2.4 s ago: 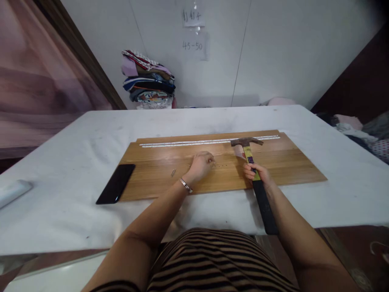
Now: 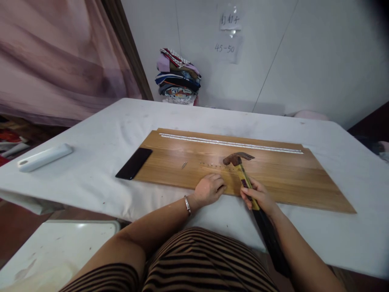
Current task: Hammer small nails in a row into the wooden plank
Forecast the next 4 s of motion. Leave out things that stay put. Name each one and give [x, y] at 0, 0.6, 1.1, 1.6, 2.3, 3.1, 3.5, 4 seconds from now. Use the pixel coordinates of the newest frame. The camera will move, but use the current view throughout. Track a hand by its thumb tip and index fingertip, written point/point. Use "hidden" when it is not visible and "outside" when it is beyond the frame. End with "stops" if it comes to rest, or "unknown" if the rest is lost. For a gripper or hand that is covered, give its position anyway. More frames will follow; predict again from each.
right hand: [241, 188]/[243, 186] [241, 188]/[242, 187] [242, 186]/[245, 187] [242, 188]/[244, 187] [241, 186]/[245, 186] [240, 186]/[244, 185] [240, 186]/[243, 186] [236, 187]/[234, 174]

